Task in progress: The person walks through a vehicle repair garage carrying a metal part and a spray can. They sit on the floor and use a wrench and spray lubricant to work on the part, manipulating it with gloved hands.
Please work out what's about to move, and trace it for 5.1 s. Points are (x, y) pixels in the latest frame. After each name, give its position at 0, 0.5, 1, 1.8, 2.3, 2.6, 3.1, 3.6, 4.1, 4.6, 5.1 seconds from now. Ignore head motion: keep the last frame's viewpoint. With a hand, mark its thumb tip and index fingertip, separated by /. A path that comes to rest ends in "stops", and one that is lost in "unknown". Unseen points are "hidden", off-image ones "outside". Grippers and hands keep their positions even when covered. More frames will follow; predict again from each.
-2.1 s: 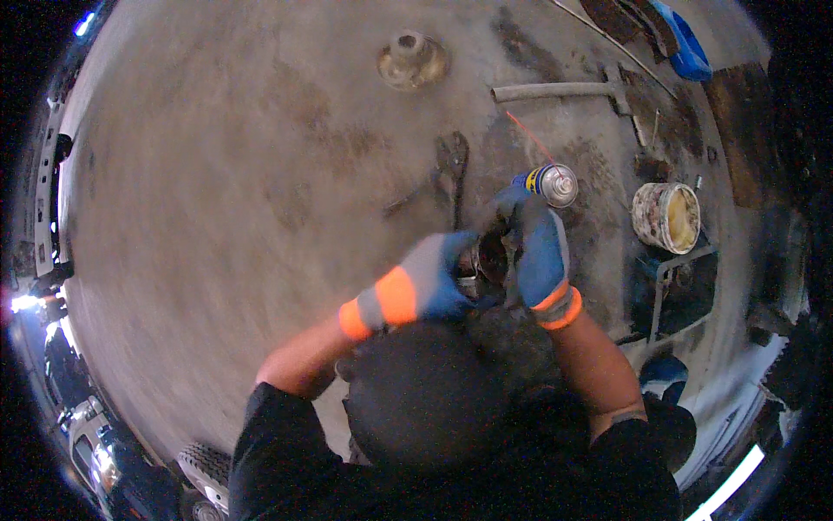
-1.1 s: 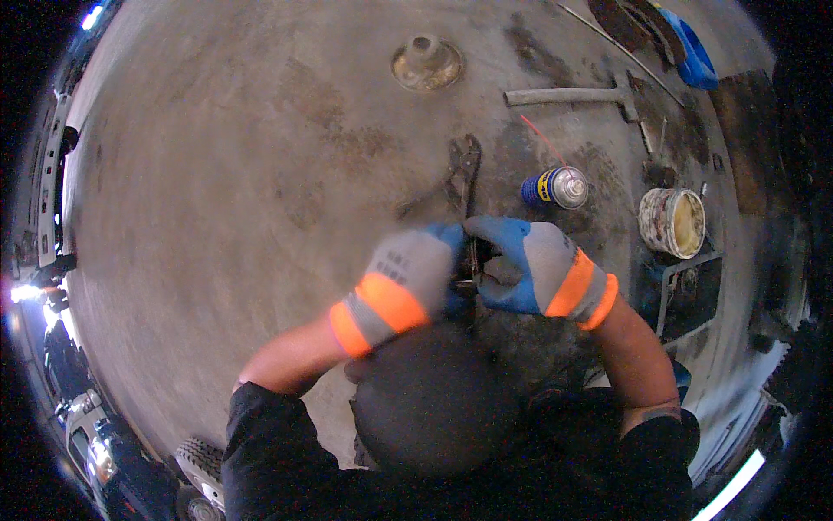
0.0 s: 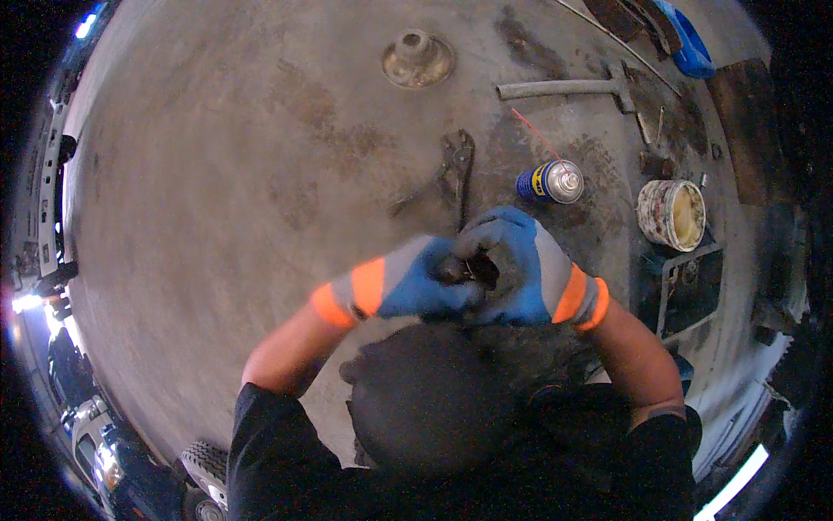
dark metal brake cylinder part: (476, 270) (483, 296) (492, 310) (458, 259) (451, 269) (451, 266) (455, 275) (460, 270) (451, 238) (443, 225) (453, 241)
left hand: (475, 311)/(486, 288) (476, 311)/(506, 293) (479, 346)/(505, 329) (449, 229)/(492, 243) (446, 255)/(470, 238) (430, 229)/(476, 248) (421, 198)/(489, 237) (433, 204)/(501, 241) (457, 259)/(462, 225) (439, 238)/(443, 213) (428, 219)/(436, 228)
right hand: (477, 309)/(462, 255) (472, 320)/(474, 272) (483, 334)/(489, 289) (482, 281)/(473, 219) (460, 297)/(451, 229) (446, 300)/(448, 239) (438, 303)/(462, 235) (447, 293)/(468, 238) (456, 247)/(460, 235) (456, 249)/(459, 222) (447, 263)/(458, 229)

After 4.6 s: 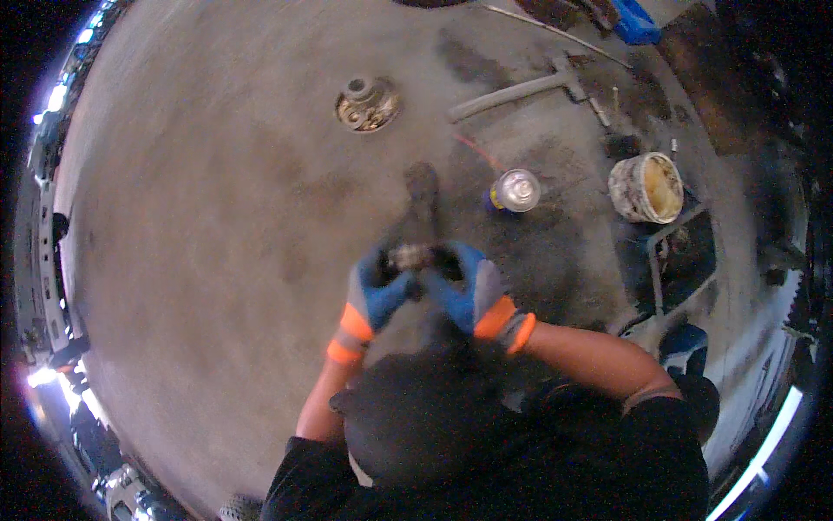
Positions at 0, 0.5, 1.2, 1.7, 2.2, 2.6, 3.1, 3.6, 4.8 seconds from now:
dark metal brake cylinder part: (413, 257) (424, 270) (425, 256) (434, 250) (437, 257) (424, 266) (418, 275) (411, 270) (430, 256)
left hand: (413, 270)/(413, 245) (399, 254)/(410, 260) (391, 255)/(399, 255) (413, 262)/(408, 215) (417, 248)/(431, 226) (405, 250)/(426, 240) (379, 257)/(420, 247) (356, 242)/(414, 240) (423, 249)/(429, 230)
right hand: (426, 276)/(426, 251) (419, 291)/(425, 258) (424, 262)/(433, 252) (438, 272)/(441, 239) (429, 285)/(448, 238) (425, 301)/(444, 247) (425, 310)/(447, 261) (421, 307)/(440, 260) (429, 277)/(438, 239)

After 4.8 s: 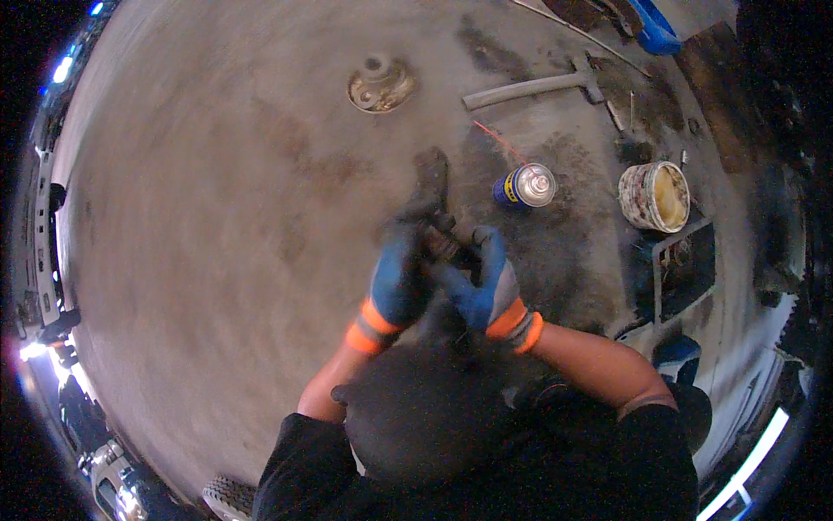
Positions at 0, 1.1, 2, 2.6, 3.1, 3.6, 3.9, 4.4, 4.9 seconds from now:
dark metal brake cylinder part: (441, 246) (440, 244) (426, 256) (402, 209) (379, 163) (453, 86) (523, 89) (583, 61) (555, 33)
silver socket wrench: (683, 160) (683, 160) (683, 160) (683, 160) (683, 160) (682, 187) (677, 195) (742, 169) (661, 184)
left hand: (435, 239)/(441, 219) (412, 221)/(436, 219) (410, 228)/(439, 227) (475, 260)/(480, 236) (387, 166)/(402, 152) (450, 77)/(445, 63) (543, 135)/(514, 66) (593, 96)/(572, 68) outside/(547, 5)
right hand: (438, 268)/(450, 229) (464, 244)/(451, 218) (421, 258)/(444, 249) (428, 263)/(446, 252) (686, 272)/(694, 267) (676, 179)/(673, 188) (673, 183)/(668, 188) (718, 174)/(714, 177) (629, 282)/(630, 259)

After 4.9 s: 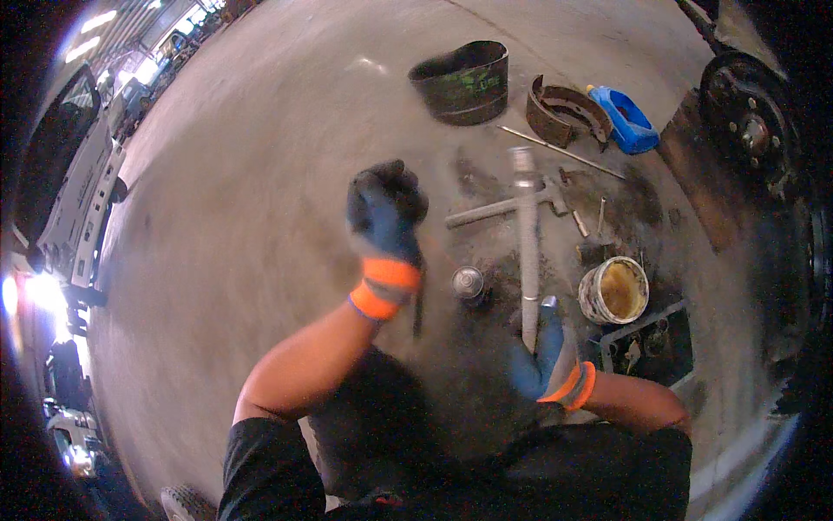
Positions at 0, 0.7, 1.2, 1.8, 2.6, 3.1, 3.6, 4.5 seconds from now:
dark metal brake cylinder part: (394, 186) (400, 188) (413, 188) (405, 186) (430, 233) (421, 236) (430, 245) (428, 241)
silver socket wrench: (528, 267) (540, 263) (555, 291) (505, 304) (534, 307) (492, 291) (497, 319) (561, 328)
left hand: (367, 175)/(396, 170) (391, 176)/(411, 171) (395, 174)/(420, 171) (388, 169)/(406, 167) (412, 189)/(432, 190) (364, 161)/(400, 193) (408, 185)/(385, 177) (410, 190)/(387, 167)
right hand: (506, 347)/(508, 329) (522, 335)/(523, 319) (517, 345)/(518, 320) (519, 354)/(530, 341) (543, 339)/(545, 338) (526, 327)/(524, 318) (518, 351)/(526, 337) (540, 347)/(536, 323)

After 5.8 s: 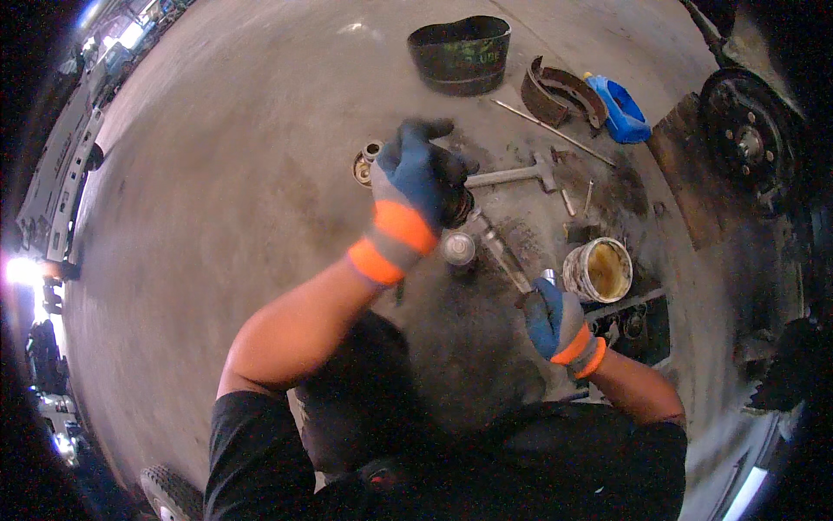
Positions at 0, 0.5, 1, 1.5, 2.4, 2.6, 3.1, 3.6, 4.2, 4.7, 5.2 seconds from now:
dark metal brake cylinder part: (454, 198) (452, 203) (461, 213) (452, 208) (492, 229) (485, 214) (471, 198) (468, 200) (466, 197) (477, 188) (415, 186)
silver socket wrench: (512, 268) (503, 271) (520, 260) (588, 277) (546, 198) (566, 201) (543, 235) (602, 275) (522, 268) (560, 276) (527, 266)
left hand: (466, 158)/(450, 129) (437, 124)/(443, 127) (446, 132)/(454, 135) (438, 125)/(442, 129) (490, 178)/(475, 141) (518, 202)/(457, 153) (466, 150)/(475, 145) (474, 149)/(475, 133) (471, 147)/(475, 134) (471, 143)/(475, 131) (414, 150)/(422, 133)
right hand: (534, 294)/(529, 294) (531, 304)/(532, 295) (538, 299)/(537, 285) (551, 303)/(548, 304) (512, 226)/(497, 228) (531, 222)/(511, 218) (546, 267)/(534, 281) (562, 305)/(551, 304) (539, 294)/(537, 302) (548, 316)/(544, 310) (532, 285)/(543, 289)

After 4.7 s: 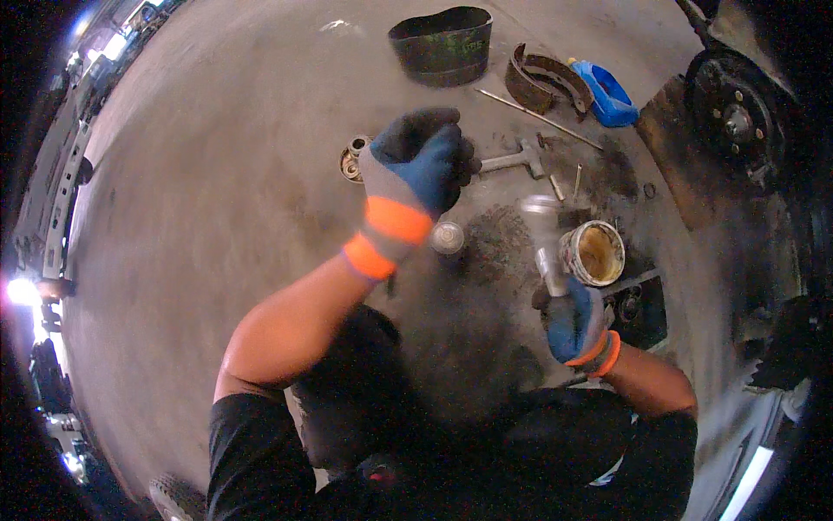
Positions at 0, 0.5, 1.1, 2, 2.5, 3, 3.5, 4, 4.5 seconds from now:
dark metal brake cylinder part: (458, 176) (397, 178) (358, 173) (368, 160) (362, 162) (373, 161) (383, 165) (389, 169) (388, 173)
silver socket wrench: (549, 260) (518, 252) (502, 306) stops
blue spray can with red straw: (449, 241) (449, 241) (441, 236) (438, 235) (429, 244) (433, 241) (438, 238) (439, 243) (452, 255)
left hand: (450, 131)/(454, 120) (395, 142)/(401, 124) (354, 160)/(368, 145) (367, 155)/(377, 155) (365, 152)/(368, 147) (356, 153)/(363, 149) (377, 160)/(378, 155) (378, 190)/(379, 181) (386, 194)/(391, 181)
right hand: (538, 302)/(534, 295) (524, 272)/(535, 275) (435, 259)/(444, 217) (423, 250)/(429, 199) (420, 253)/(424, 202) (421, 251)/(428, 199) (425, 250)/(432, 200) (425, 255)/(428, 205) (439, 263)/(438, 215)

